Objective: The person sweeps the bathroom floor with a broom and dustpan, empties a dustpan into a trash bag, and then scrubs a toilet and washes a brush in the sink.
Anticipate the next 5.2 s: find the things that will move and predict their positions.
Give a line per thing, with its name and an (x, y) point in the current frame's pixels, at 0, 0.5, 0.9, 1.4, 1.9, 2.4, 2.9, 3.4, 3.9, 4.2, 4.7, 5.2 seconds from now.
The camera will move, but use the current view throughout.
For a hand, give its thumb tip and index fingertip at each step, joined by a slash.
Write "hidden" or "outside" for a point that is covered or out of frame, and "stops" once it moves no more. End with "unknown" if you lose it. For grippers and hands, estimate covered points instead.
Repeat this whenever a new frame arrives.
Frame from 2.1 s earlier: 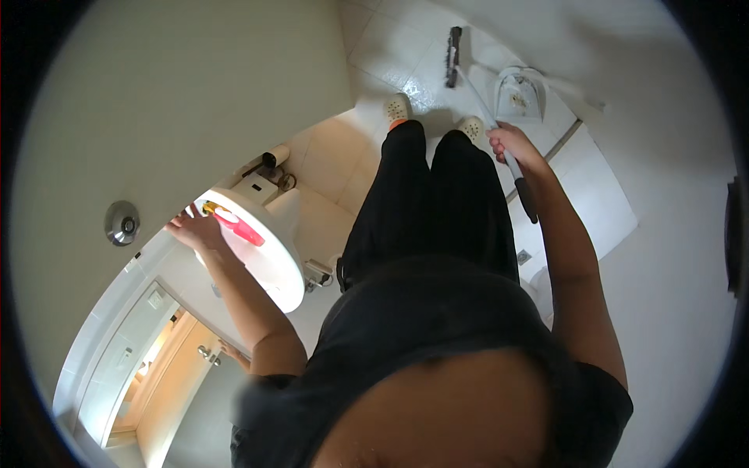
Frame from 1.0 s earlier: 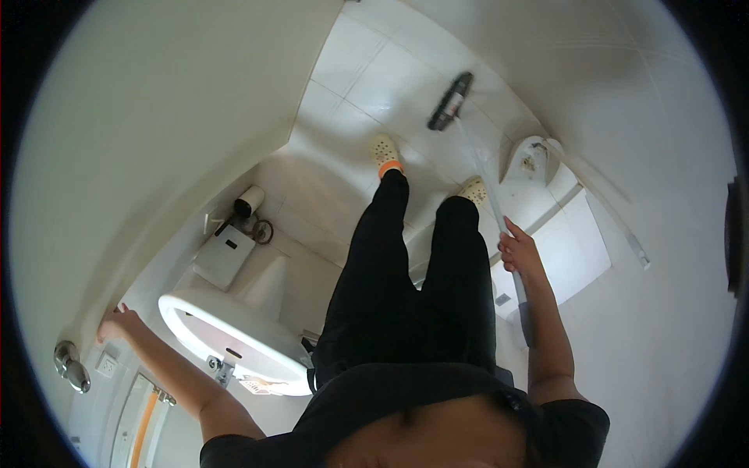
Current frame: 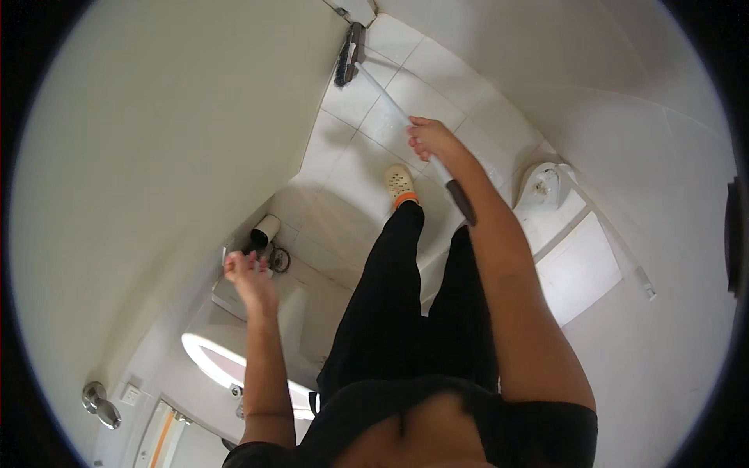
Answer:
white-handled broom with dark bristles: (397, 109) (407, 121) (433, 132) (439, 149) (438, 145) (434, 130) (505, 261) (504, 258) (466, 236) (515, 281) (471, 234) (521, 275)
white long-handled dustpan: (543, 184) (543, 184) (543, 184) (543, 184) (543, 184) (543, 184) (543, 184) (546, 200) (583, 239) (591, 252) (585, 244) (576, 215)
left hand: (234, 252)/(232, 254) (290, 227)/(281, 226) (278, 234)/(273, 231) (284, 233)/(280, 227) (292, 242)/(297, 239) (485, 186)/(487, 173) (613, 242)/(622, 219) (622, 263)/(623, 245) (668, 277)/(661, 271) (681, 280)/(671, 275) (680, 264)/(670, 265) (674, 221)/(658, 228)
right hand: (405, 133)/(406, 123) (423, 145)/(423, 134) (454, 171)/(454, 157) (451, 189)/(451, 178) (453, 172)/(446, 161) (438, 171)/(435, 156) (509, 279)/(507, 264) (504, 285)/(498, 274) (463, 266)/(459, 253) (513, 314)/(510, 301) (467, 259)/(464, 241) (516, 316)/(516, 301)

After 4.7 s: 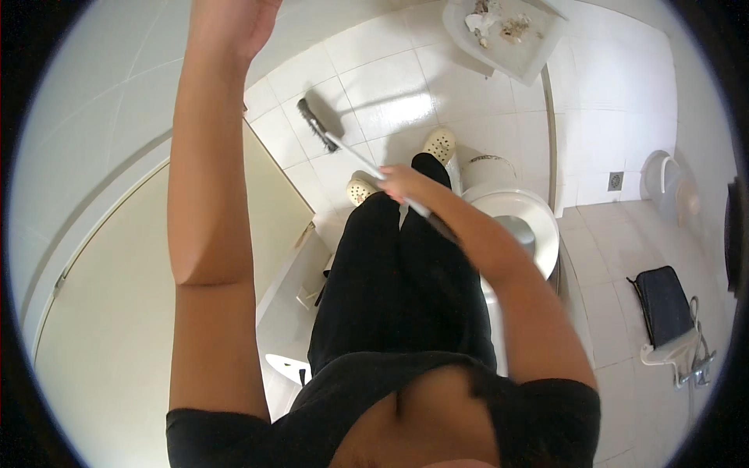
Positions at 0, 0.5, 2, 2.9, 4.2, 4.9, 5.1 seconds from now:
white-handled broom with dark bristles: (366, 164) (456, 144) (386, 104) (413, 184) (319, 274) (309, 356) (314, 369)
white long-handled dustpan: (501, 28) (446, 24) (276, 169) (271, 155) (265, 169) (238, 212) (241, 215)
left hand: outside (134, 84)/(166, 73) (177, 325)/(185, 319) (178, 325)/(185, 319) (179, 314)/(180, 305) (190, 357)/(186, 350) (181, 356)/(180, 352)
right hand: (378, 186)/(377, 172) (490, 195)/(489, 175) (402, 119)/(405, 110) (440, 216)/(441, 196) (341, 320)/(353, 295) (296, 374)/(313, 361) (309, 377)/(310, 369)

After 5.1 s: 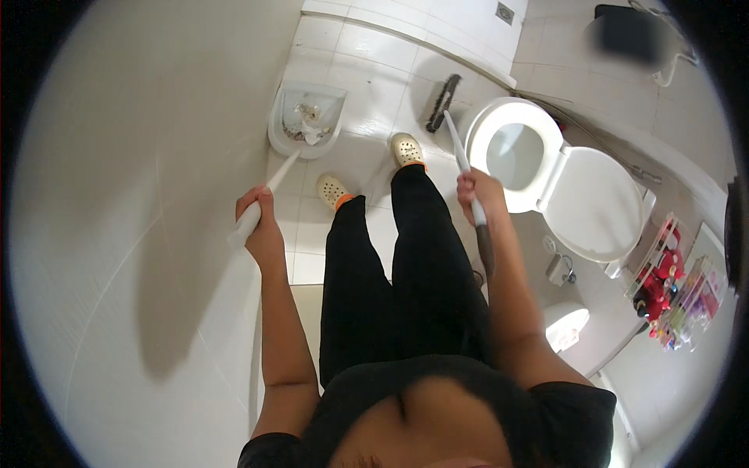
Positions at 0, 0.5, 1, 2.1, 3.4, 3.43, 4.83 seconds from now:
white-handled broom with dark bristles: (459, 150) (417, 103) (503, 82) (558, 84) (492, 78) (493, 76) (481, 89)
white long-handled dustpan: (305, 125) (289, 115) (325, 92) (342, 87) (335, 86) (337, 85) (312, 91)
left hand: (266, 192)/(265, 192) (264, 182)/(262, 185) (271, 189)/(271, 184) (250, 179)/(246, 179) (248, 183)/(245, 182) (249, 182)/(246, 182) (273, 161)/(271, 160)
right hand: (466, 173)/(460, 170) (418, 117)/(417, 122) (510, 86)/(511, 87) (555, 91)/(556, 90) (481, 83)/(480, 82) (486, 82)/(485, 82) (478, 104)/(478, 108)

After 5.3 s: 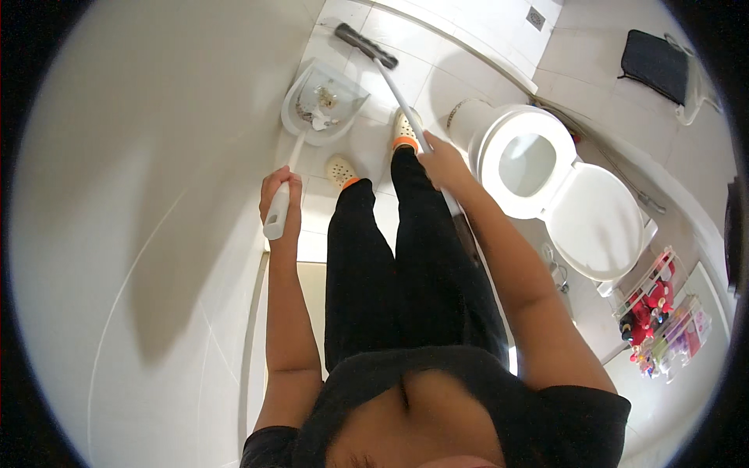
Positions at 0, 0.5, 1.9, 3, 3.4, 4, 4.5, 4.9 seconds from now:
white-handled broom with dark bristles: (411, 122) (437, 96) (384, 91) (400, 116) (379, 132) (431, 135) (434, 177) (402, 169)
white long-handled dustpan: (320, 109) (313, 106) (296, 111) (307, 113) (312, 113) (317, 114) (317, 110) (323, 106)
left hand: (293, 180)/(290, 178) (292, 174)/(287, 172) (295, 170)/(288, 169) (293, 172)/(287, 175) (294, 168)/(288, 169) (282, 171)/(278, 168) (276, 181)/(274, 174) (284, 174)/(283, 167)
right hand: (419, 155)/(424, 143) (444, 125)/(448, 106) (396, 115)/(398, 102) (432, 157)/(426, 131) (406, 174)/(403, 150) (426, 172)/(435, 154) (430, 223)/(438, 211) (394, 199)/(403, 187)

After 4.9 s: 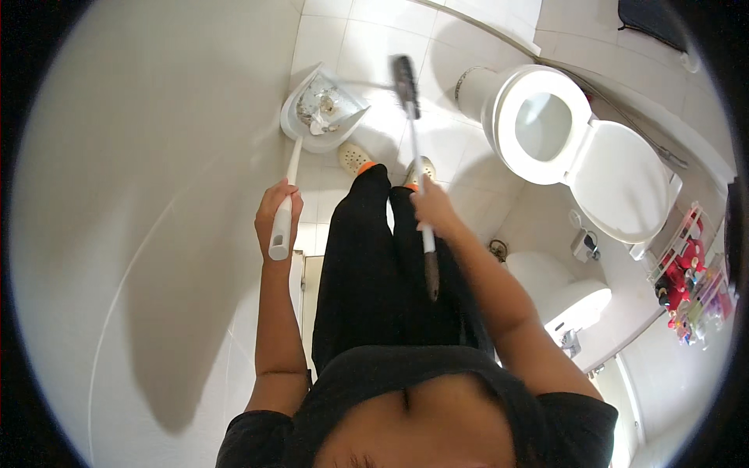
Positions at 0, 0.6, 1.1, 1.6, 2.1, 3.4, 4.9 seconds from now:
white-handled broom with dark bristles: (418, 161) (433, 167) (484, 100) (480, 85) (419, 139) (386, 122) (448, 108)
white long-handled dustpan: (318, 113) (326, 118) (333, 114) (333, 106) (313, 119) (310, 124) (323, 118)
left hand: (293, 195)/(291, 188) (298, 192)/(296, 184) (293, 207)/(291, 202) (289, 193)/(287, 191) (278, 197)/(278, 196) (286, 191)/(286, 192) (288, 206)/(287, 205)
right hand: (415, 195)/(422, 179) (430, 207)/(436, 189) (482, 133)/(490, 116) (481, 113)/(486, 99) (435, 171)/(438, 148) (408, 152)/(403, 126) (457, 134)/(461, 123)

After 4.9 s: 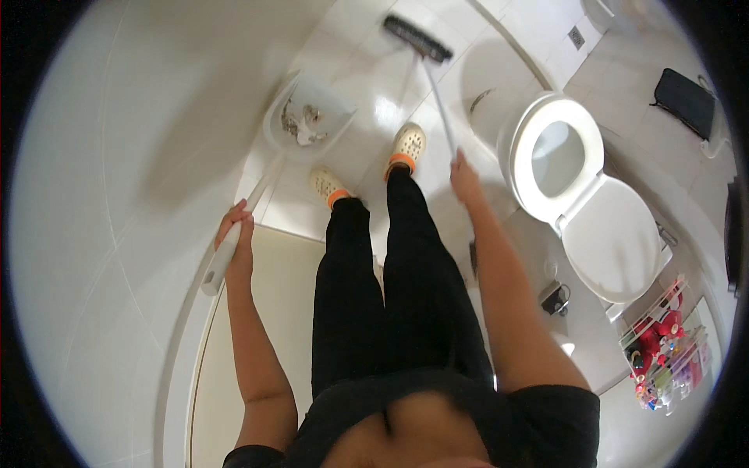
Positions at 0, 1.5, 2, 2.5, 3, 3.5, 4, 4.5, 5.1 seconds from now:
white-handled broom with dark bristles: (447, 131) (455, 153) (357, 203) (407, 175) (431, 155) (379, 186) (460, 59) (398, 67) (388, 61)
white long-handled dustpan: (303, 123) (284, 142) (278, 157) (271, 158) (267, 160) (271, 162) (269, 149) (265, 129) (265, 146)
left hand: (248, 221)/(248, 220) (238, 222)/(238, 220) (243, 223)/(242, 220) (236, 229)/(235, 226) (235, 229)/(233, 228) (234, 229)/(233, 228) (232, 246)/(233, 247) (239, 236)/(238, 238) (252, 253)/(251, 252)
right hand: (452, 162)/(457, 150) (464, 191)/(470, 179) (368, 226)/(373, 218) (406, 190)/(410, 184) (436, 180)/(445, 167) (386, 212)/(395, 193) (469, 82)/(473, 78) (407, 91)/(416, 82) (398, 98)/(400, 84)

